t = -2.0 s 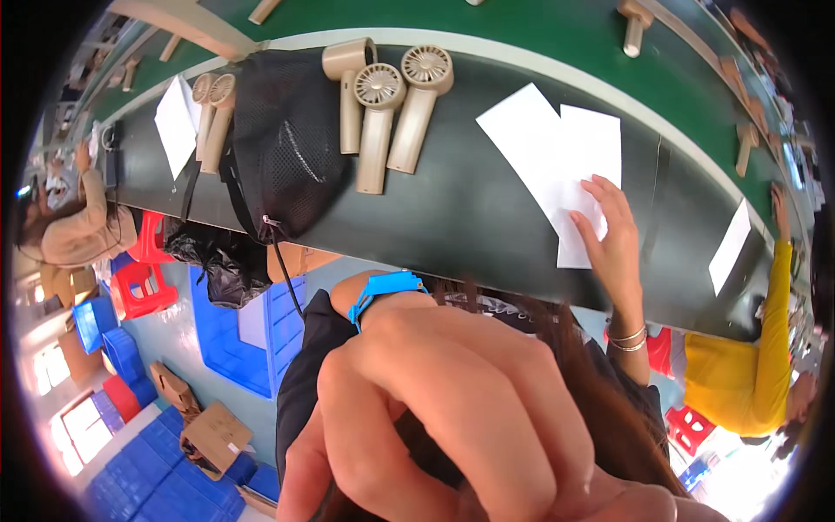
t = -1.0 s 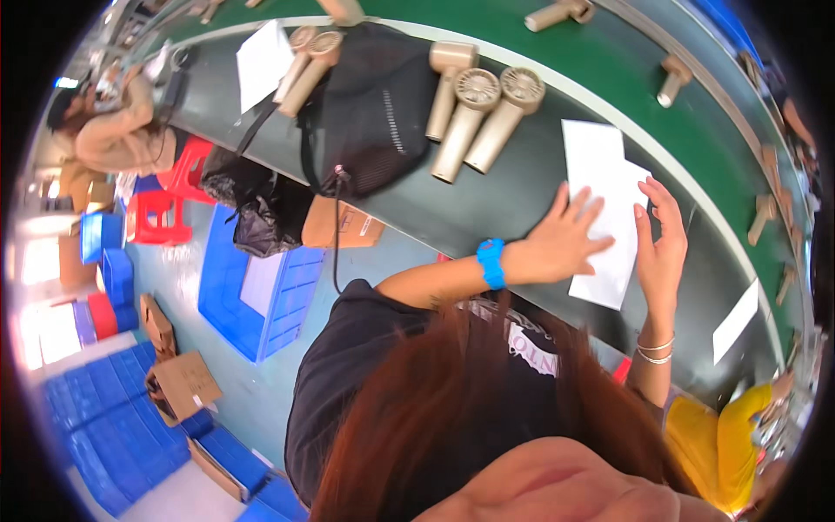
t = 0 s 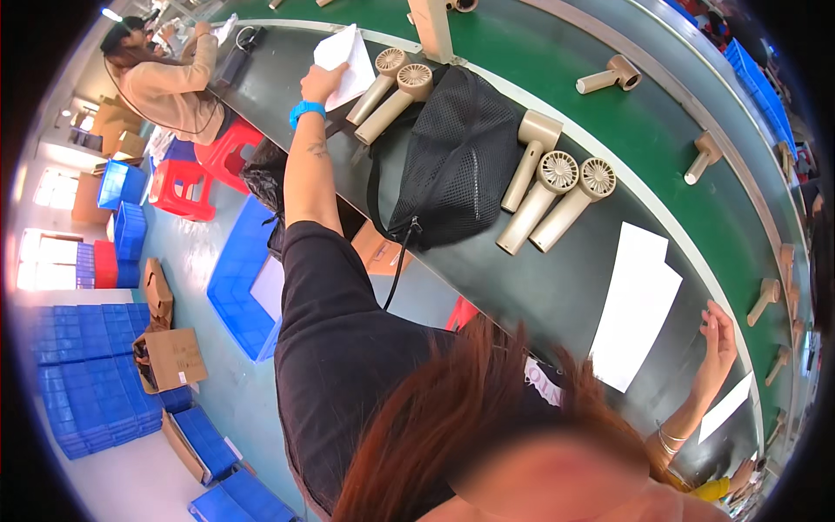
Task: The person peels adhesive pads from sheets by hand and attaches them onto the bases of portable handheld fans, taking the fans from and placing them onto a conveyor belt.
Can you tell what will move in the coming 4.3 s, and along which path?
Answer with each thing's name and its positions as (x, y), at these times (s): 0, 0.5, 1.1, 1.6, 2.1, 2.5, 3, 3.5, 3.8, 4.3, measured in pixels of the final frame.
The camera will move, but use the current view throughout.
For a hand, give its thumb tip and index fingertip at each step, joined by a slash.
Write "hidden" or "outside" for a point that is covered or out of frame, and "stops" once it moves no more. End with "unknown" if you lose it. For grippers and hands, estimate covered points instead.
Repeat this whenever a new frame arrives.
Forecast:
beige handheld fan: (763, 300) (763, 300) (763, 300) (763, 300) (763, 300) (763, 300) (763, 300) (752, 244) (738, 283) (730, 311)
white adhesive pad sheet: (344, 65) (312, 33) (616, 303) (611, 315) (612, 315) (612, 315) (614, 312) (615, 302) (621, 312) (621, 312)
small white adhesive pad: hidden hidden hidden hidden hidden hidden (654, 294) (785, 254) (766, 278) (677, 326)
left hand: (349, 69)/(318, 70) (303, 45)/(277, 14) (606, 338)/(617, 295) (614, 296)/(628, 265) (628, 305)/(645, 280) (627, 307)/(643, 283) (629, 307)/(643, 281) (630, 302)/(649, 277) (666, 305)/(693, 271) (639, 296)/(669, 285)
right hand: (713, 318)/(710, 306) (701, 324)/(697, 308) (625, 296)/(639, 286) (645, 307)/(650, 295) (656, 285)/(662, 281) (654, 288)/(659, 283) (657, 294)/(658, 291) (746, 249)/(777, 257) (690, 283)/(752, 288) (680, 329)/(694, 323)

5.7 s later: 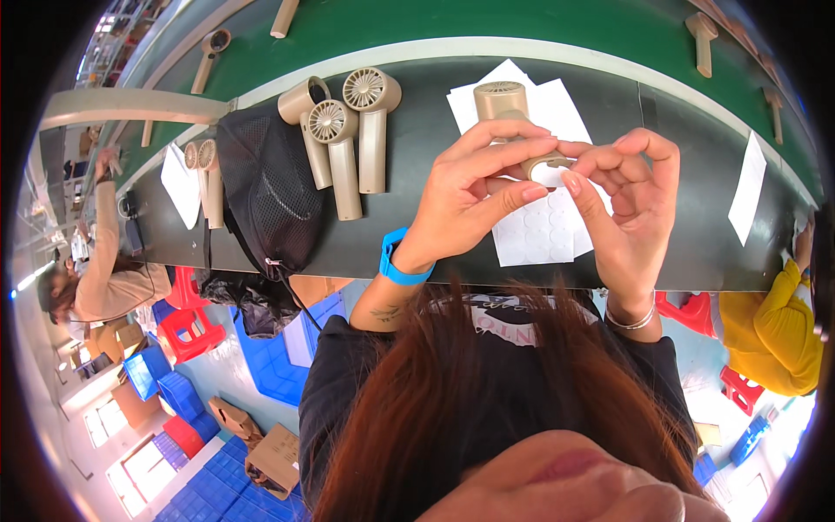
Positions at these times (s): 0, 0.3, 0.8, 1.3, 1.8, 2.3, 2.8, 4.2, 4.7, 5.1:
beige handheld fan: (514, 123) (512, 127) (519, 125) (555, 14) outside stops
beige handheld fan: (703, 42) (703, 42) (703, 42) (703, 42) (703, 42) (703, 42) (703, 42) (500, 143) (506, 148) (506, 147)
white adhesive pad sheet: (522, 193) (522, 193) (522, 193) (522, 193) (519, 177) (533, 184) (537, 185) (517, 199) stops
left hand: (540, 192)/(551, 143) (542, 192)/(552, 149) (538, 195)/(546, 152) (511, 152)/(530, 149) (510, 151)/(503, 124) (524, 157)/(504, 112) (529, 158)/(505, 109) (519, 182)/(529, 142) (534, 216)/(541, 161) (536, 217)/(542, 159)
right hand: (569, 177)/(614, 141) (565, 180)/(613, 147) (593, 158)/(611, 120) (565, 44)/(546, 32) (568, 39)/(567, 31) (527, 112)/(533, 95) (531, 104)/(535, 96) (568, 182)/(587, 132) (562, 196)/(608, 140) (564, 198)/(608, 146)

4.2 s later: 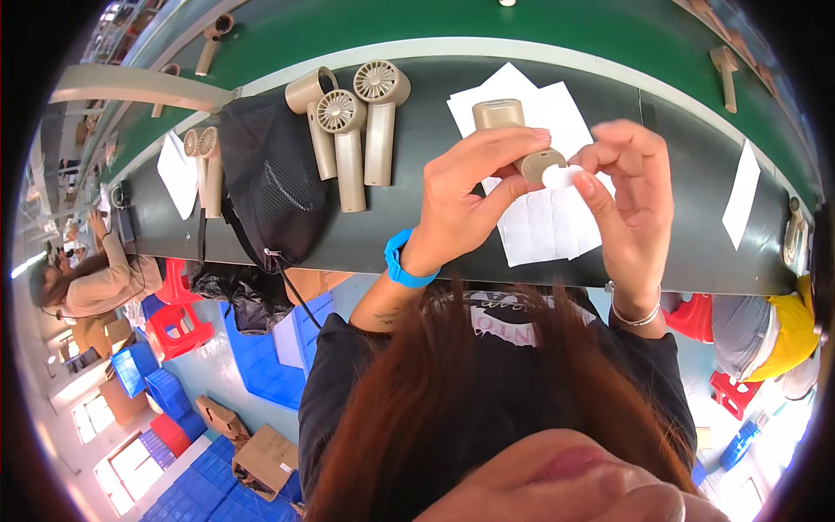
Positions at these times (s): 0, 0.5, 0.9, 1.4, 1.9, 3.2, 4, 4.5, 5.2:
beige handheld fan: (514, 136) (517, 141) (517, 141) (517, 143) (514, 145) outside stops
beige handheld fan: (725, 76) (725, 76) (725, 76) (725, 76) (725, 76) (679, 48) (481, 141) (500, 144) (505, 116)
white adhesive pad sheet: (524, 193) (524, 193) (524, 193) (524, 193) (524, 193) (525, 173) (537, 187) (537, 190) (529, 198)
small white adhesive pad: (560, 176) (552, 188) (552, 188) (551, 192) (549, 200) (549, 11) (549, 11) (549, 11) hidden
left hand: (528, 177)/(540, 137) (542, 209)/(552, 156) (544, 211)/(552, 154) (545, 208)/(556, 164) (552, 215)/(563, 175) (515, 145)/(519, 125) (492, 108)/(491, 107) (504, 115)/(507, 114) (523, 148)/(502, 83)
right hand: (578, 176)/(596, 129) (572, 190)/(616, 137) (574, 192)/(616, 143) (574, 194)/(616, 147) (592, 187)/(623, 141) (690, 51)/(698, 44) (567, 174)/(560, 150) (544, 131)/(545, 123) (601, 119)/(601, 110)

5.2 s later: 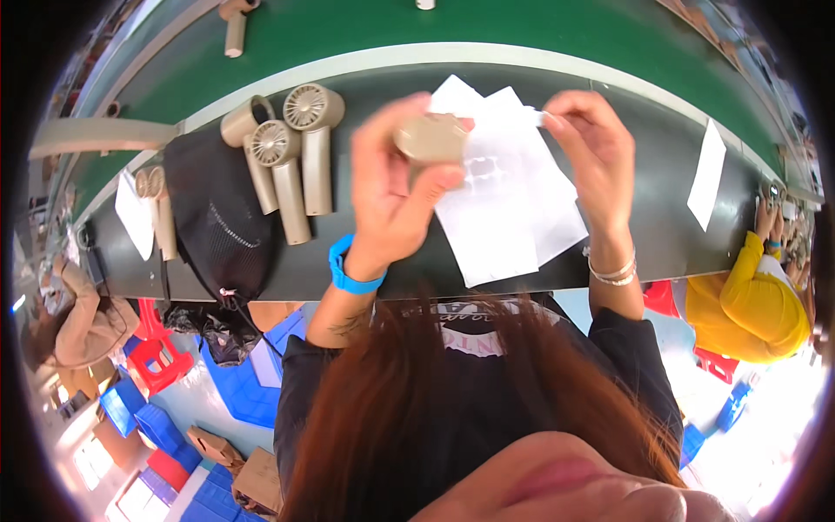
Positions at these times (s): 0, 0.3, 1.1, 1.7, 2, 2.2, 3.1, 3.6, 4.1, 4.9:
beige handheld fan: (429, 144) (418, 202) (391, 268) (398, 284) (415, 277) (433, 269) (257, 288) outside outside outside
small white adhesive pad: (531, 117) (514, 199) (479, 231) (483, 231) (484, 233) (491, 236) (464, 214) (445, 95) (426, 3) (426, 3)
left hand: (458, 169)/(430, 100) (475, 199)/(475, 163) (475, 242)/(481, 180) (476, 233)/(481, 181) (477, 236)/(485, 187) (480, 238)/(488, 190) (459, 204)/(468, 176) (470, 156)/(456, 101) (471, 167)/(449, 107) (476, 162)/(436, 96)
right hand: (549, 120)/(549, 110) (541, 191)/(551, 166) (513, 215)/(548, 181) (513, 214)/(550, 182) (515, 216)/(553, 185) (517, 218)/(556, 184) (491, 157)/(455, 142) outside (475, 124)/(475, 107) (464, 119)/(467, 109)

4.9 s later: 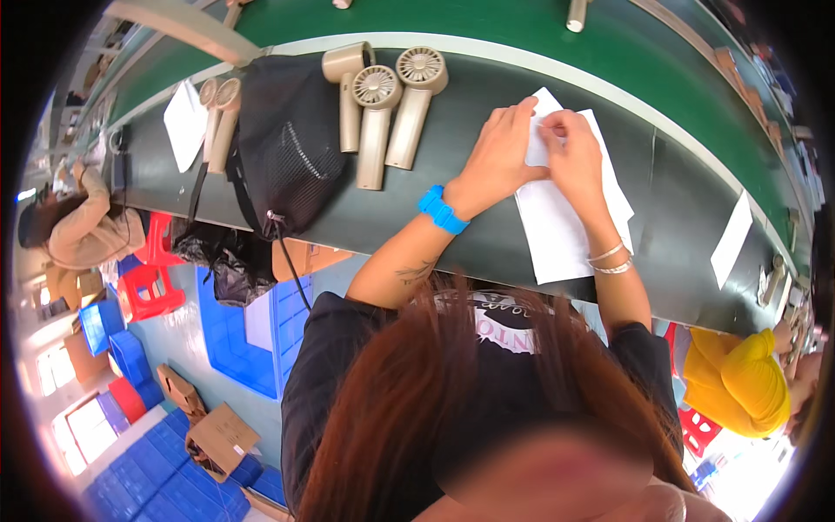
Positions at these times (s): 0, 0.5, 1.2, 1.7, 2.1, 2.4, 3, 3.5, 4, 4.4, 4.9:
beige handheld fan: (414, 106) (415, 102) (494, 65) (568, 122) (584, 133) (585, 134) (589, 134) (594, 134) (597, 138) (595, 136) (552, 103)
small white adhesive pad: hidden (572, 131) (618, 165) (613, 172) (609, 176) (607, 178) (606, 178) (609, 180) (608, 186) (605, 189) (559, 176)
left hand: (547, 168)/(531, 101) (416, 159)/(414, 112) (512, 95)/(491, 55) (555, 173)/(566, 125) (570, 197)/(585, 152) (572, 197)/(585, 154) (573, 194)/(585, 158) (574, 195)/(586, 163) (575, 198)/(589, 170) (574, 199)/(589, 170) (565, 198)/(561, 166)
right hand: (545, 129)/(550, 122) (575, 131)/(578, 125) (614, 166)/(622, 160) (607, 183)/(638, 154) (603, 189)/(639, 167) (600, 193)/(638, 173) (601, 194)/(640, 177) (600, 194)/(639, 180) (604, 194)/(644, 175) (606, 192)/(641, 171) (573, 126)/(541, 112)

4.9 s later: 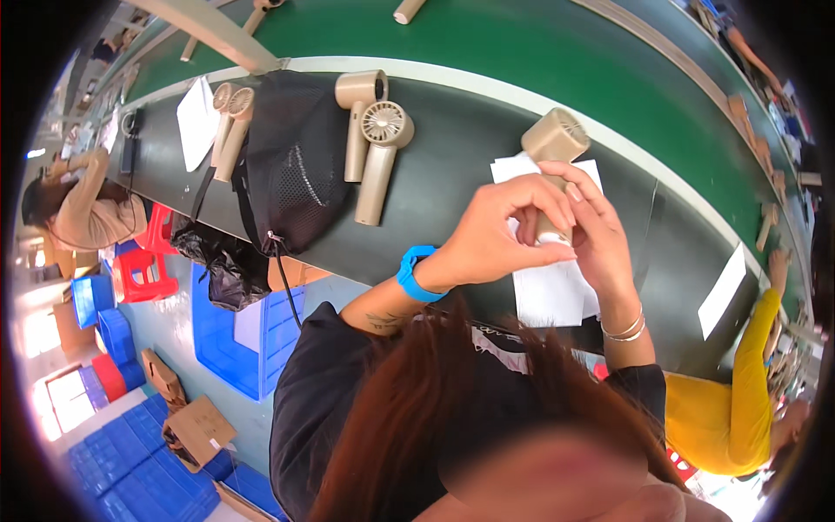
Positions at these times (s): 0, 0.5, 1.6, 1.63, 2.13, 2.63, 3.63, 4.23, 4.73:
beige handheld fan: (555, 170) (638, 67) (607, 54) (607, 54) (607, 54) (607, 54) hidden hidden hidden
beige handheld fan: (380, 159) (380, 159) (380, 159) (384, 154) (404, 140) (464, 158) (483, 171) stops
small white adhesive pad: (552, 239) hidden (596, 85) (596, 85) (596, 85) (596, 85) hidden hidden hidden
small white adhesive pad: hidden hidden (601, 180) (602, 179) (567, 205) (524, 203) (512, 216) (512, 216) (515, 222)
left hand: (557, 252)/(557, 222) (524, 190)/(532, 170) (478, 201)/(467, 151) (444, 200)/(426, 153) (399, 184)/(390, 156) (483, 200)/(480, 161) (494, 225)/(500, 191) unknown
right hand: (575, 181)/(545, 163) (629, 73)/(633, 68) (596, 183)/(600, 178) (603, 185)/(607, 179) (575, 204)/(579, 195) (543, 210)/(546, 192) (533, 215)/(562, 182) (533, 215)/(563, 182) (537, 219)/(567, 187)

